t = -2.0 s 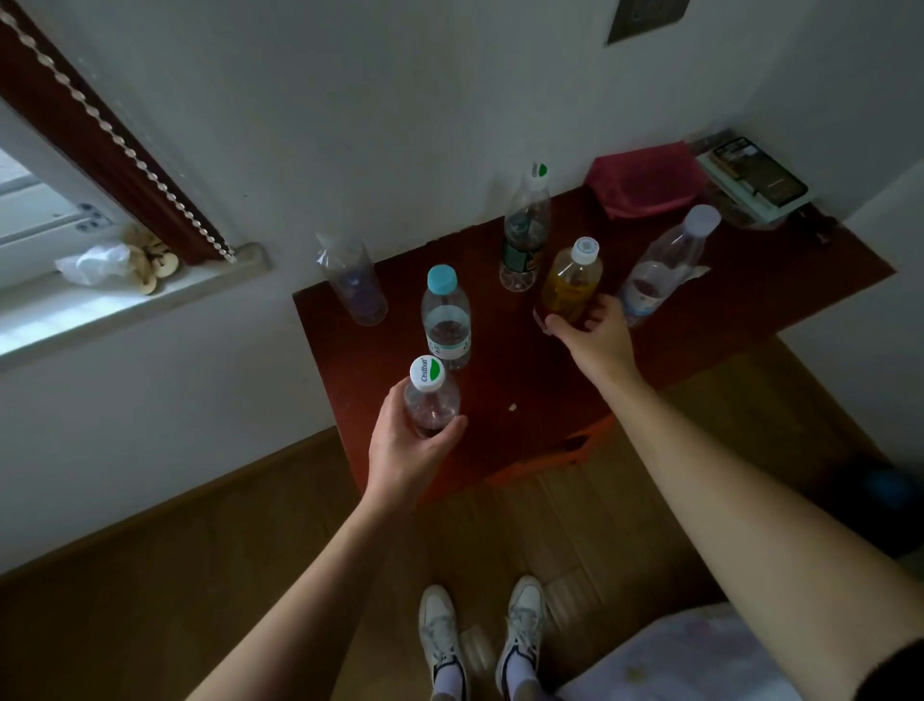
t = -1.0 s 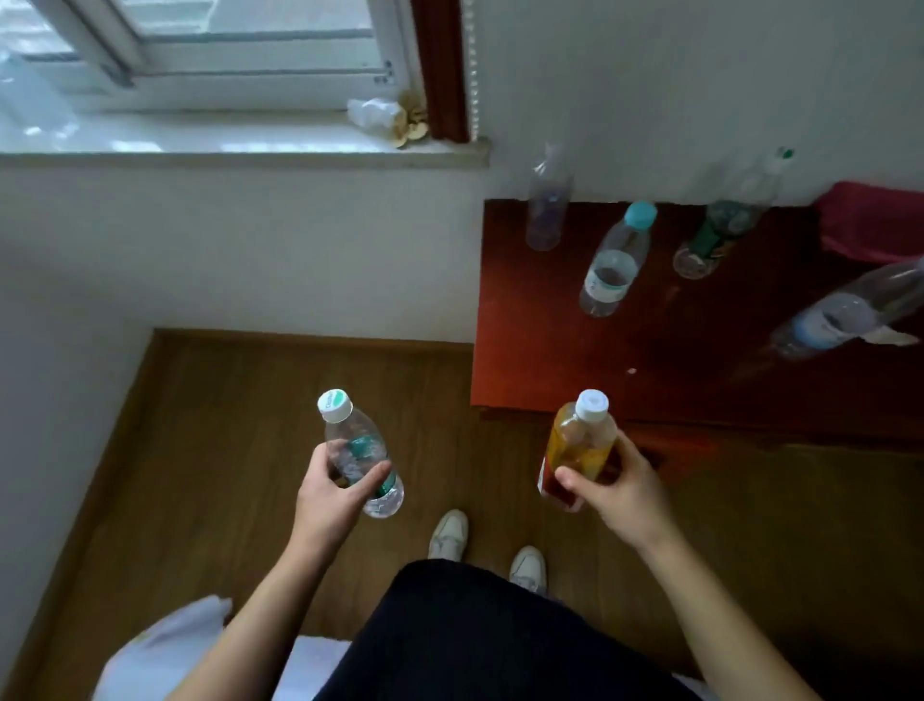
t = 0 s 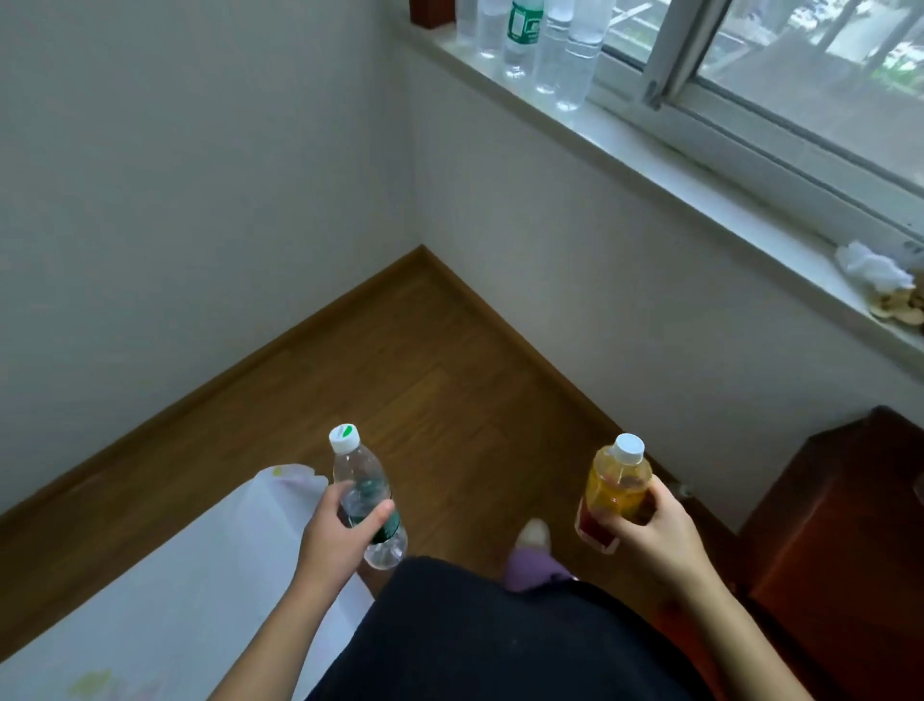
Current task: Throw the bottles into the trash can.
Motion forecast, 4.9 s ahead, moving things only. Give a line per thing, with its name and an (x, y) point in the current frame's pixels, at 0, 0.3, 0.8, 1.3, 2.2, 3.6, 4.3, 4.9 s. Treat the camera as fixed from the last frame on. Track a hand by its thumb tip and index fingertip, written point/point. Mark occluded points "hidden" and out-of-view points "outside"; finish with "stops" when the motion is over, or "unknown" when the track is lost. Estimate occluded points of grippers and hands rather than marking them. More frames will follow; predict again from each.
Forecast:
small clear bottle with green label and white-green cap: (368, 499) (321, 422) (191, 486) (14, 447) outside outside outside outside
amber tea bottle with white cap: (612, 494) (542, 360) (285, 264) (122, 250) outside outside outside outside
left hand: (390, 501)/(364, 477) (342, 413)/(314, 401) (207, 456)/(182, 477) (16, 407)/outside outside outside unknown
right hand: (592, 510)/(607, 478) (531, 382)/(541, 361) (294, 291)/(292, 272) (133, 273)/(140, 256) outside outside outside outside

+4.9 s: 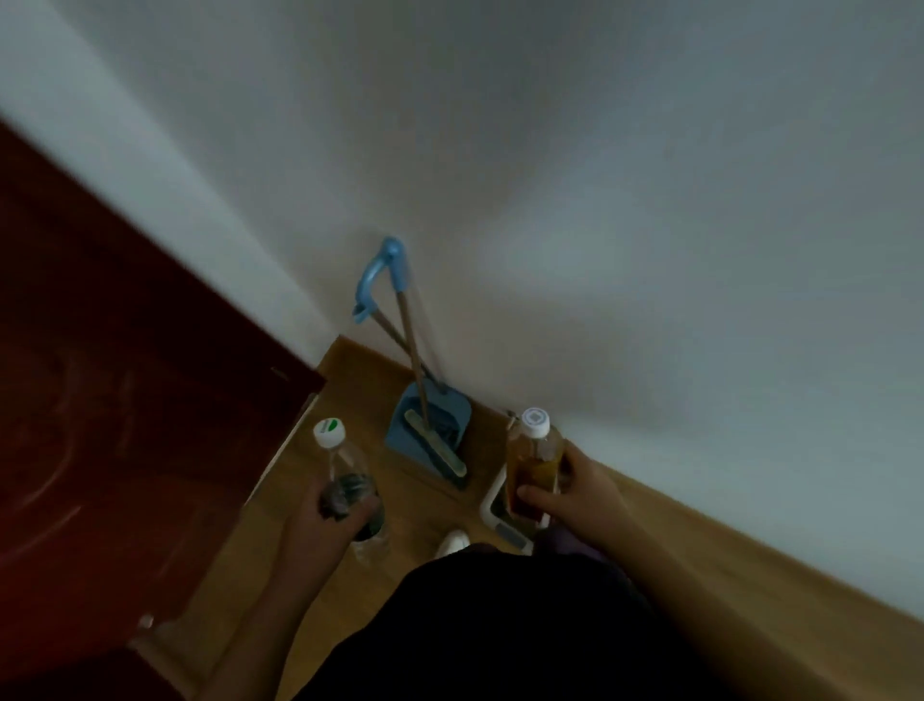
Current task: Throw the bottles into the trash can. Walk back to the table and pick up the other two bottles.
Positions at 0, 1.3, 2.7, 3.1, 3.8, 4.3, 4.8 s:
small clear bottle with green label and white-green cap: (351, 489) (509, 486) (507, 501) (507, 501) hidden hidden hidden
amber tea bottle with white cap: (533, 465) (548, 507) (542, 500) (542, 500) hidden hidden hidden
left hand: (382, 502)/(357, 486) (522, 502)/(518, 473) (455, 503)/(453, 506) (462, 519)/(457, 526) (625, 581)/(608, 592) (846, 638)/(828, 649) outside
right hand: (518, 497)/(533, 456) (526, 512)/(555, 509) (540, 547)/(552, 541) (578, 652)/(575, 657) outside outside outside

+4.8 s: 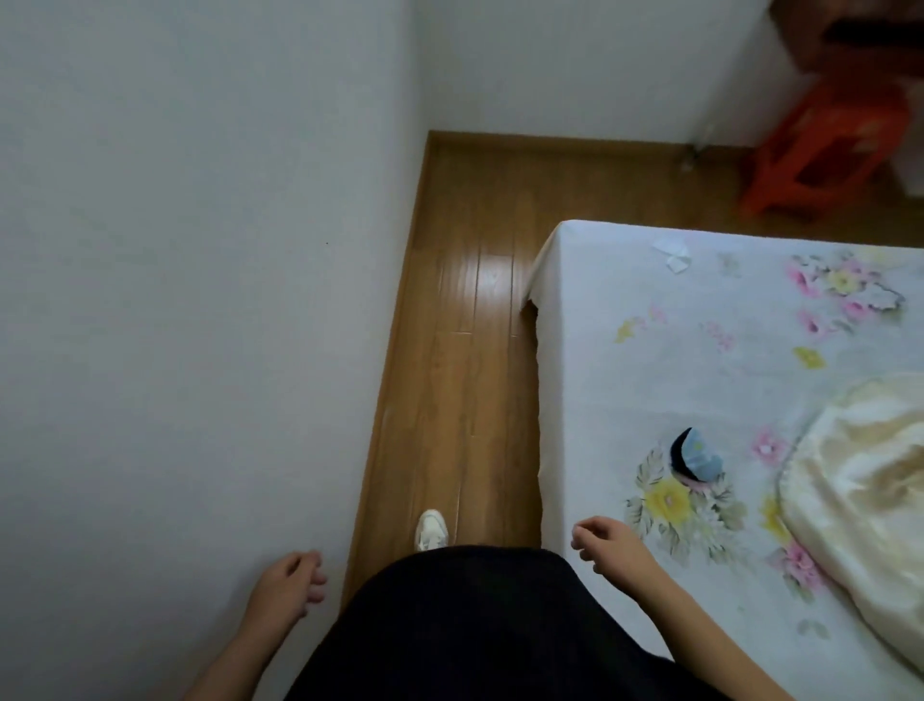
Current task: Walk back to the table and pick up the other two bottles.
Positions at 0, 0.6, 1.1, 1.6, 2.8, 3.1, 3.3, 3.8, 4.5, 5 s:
left hand: (315, 562)/(322, 579) (399, 298)/(400, 314) (398, 239)/(400, 250) (445, 107)/(447, 118) (651, 7)/(642, 11) (746, 10)/(735, 17) (779, 24)/(770, 28) outside outside outside
right hand: (575, 534)/(570, 540) (602, 365)/(596, 372) (566, 187)/(563, 195) (602, 163)/(595, 169) (711, 78)/(706, 74) (727, 103)/(715, 105) (773, 112)/(759, 119) outside outside outside

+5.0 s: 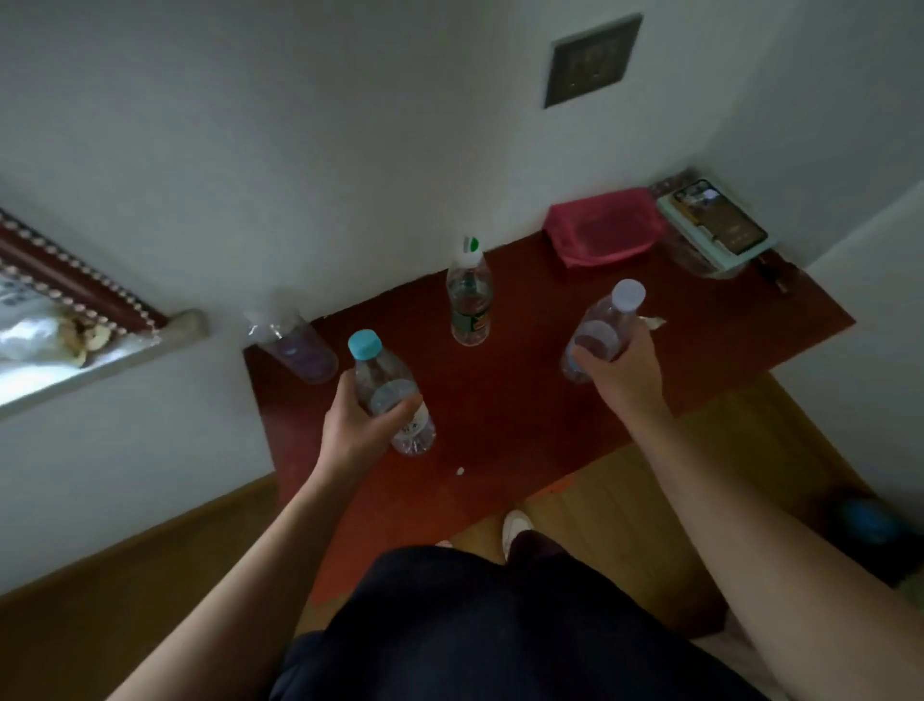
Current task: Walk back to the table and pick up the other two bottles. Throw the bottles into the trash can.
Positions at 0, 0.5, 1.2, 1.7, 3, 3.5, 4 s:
clear bottle with turquoise cap: (393, 395) (217, 604) outside outside outside outside hidden
tall clear bottle with pale cap and blue label: (601, 334) (390, 409) outside outside outside hidden hidden
left hand: (417, 400)/(386, 379) (236, 589)/(198, 600) outside outside outside unknown
right hand: (572, 347)/(607, 319) (380, 452)/(381, 404) outside outside outside unknown

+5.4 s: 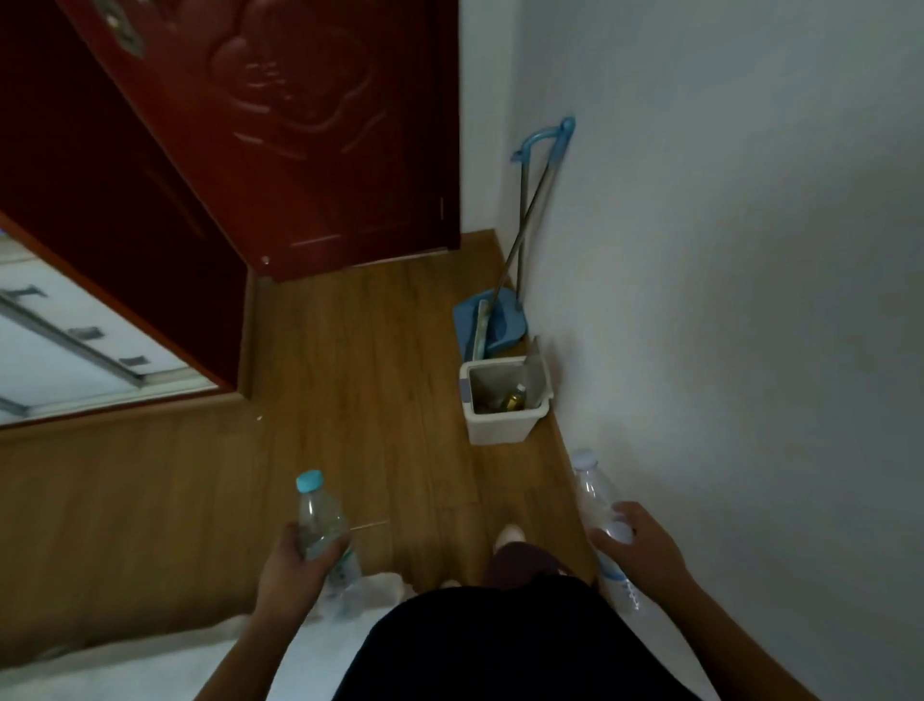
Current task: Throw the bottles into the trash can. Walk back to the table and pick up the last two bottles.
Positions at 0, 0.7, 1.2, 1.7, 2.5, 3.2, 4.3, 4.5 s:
clear bottle with turquoise cap: (328, 541) (377, 263) (447, 216) (476, 311) (503, 362) (508, 365) hidden hidden
tall clear bottle with pale cap and blue label: (606, 532) (531, 280) (516, 266) (500, 318) (506, 368) (509, 360) (504, 342) (504, 342)
left hand: (346, 543)/(323, 536) (395, 260)/(377, 250) (453, 211)/(459, 202) (478, 311)/(490, 299) (498, 365)/(512, 351) (462, 341)/(458, 343) (472, 285)/(467, 295) (481, 298)/(474, 305)
right hand: (588, 537)/(609, 515) (517, 287)/(533, 277) (508, 276)/(534, 287) (486, 342)/(509, 359) (493, 383)/(509, 394) (496, 368)/(514, 380) (452, 426)/(453, 435) (439, 450)/(439, 460)

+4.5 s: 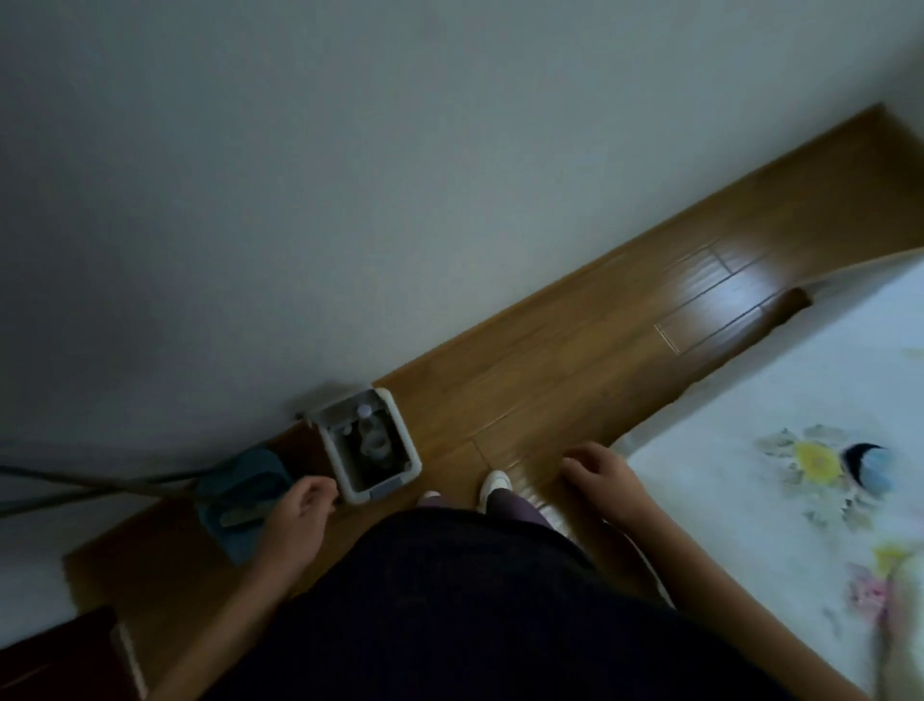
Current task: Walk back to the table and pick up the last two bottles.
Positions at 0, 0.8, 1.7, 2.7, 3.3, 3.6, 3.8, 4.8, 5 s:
left hand: (331, 482)/(344, 489) (504, 299)/(510, 311) (792, 138)/(783, 150) outside outside outside outside outside outside
right hand: (560, 457)/(560, 456) (707, 426)/(698, 435) (880, 324)/(873, 323) outside outside outside outside outside outside

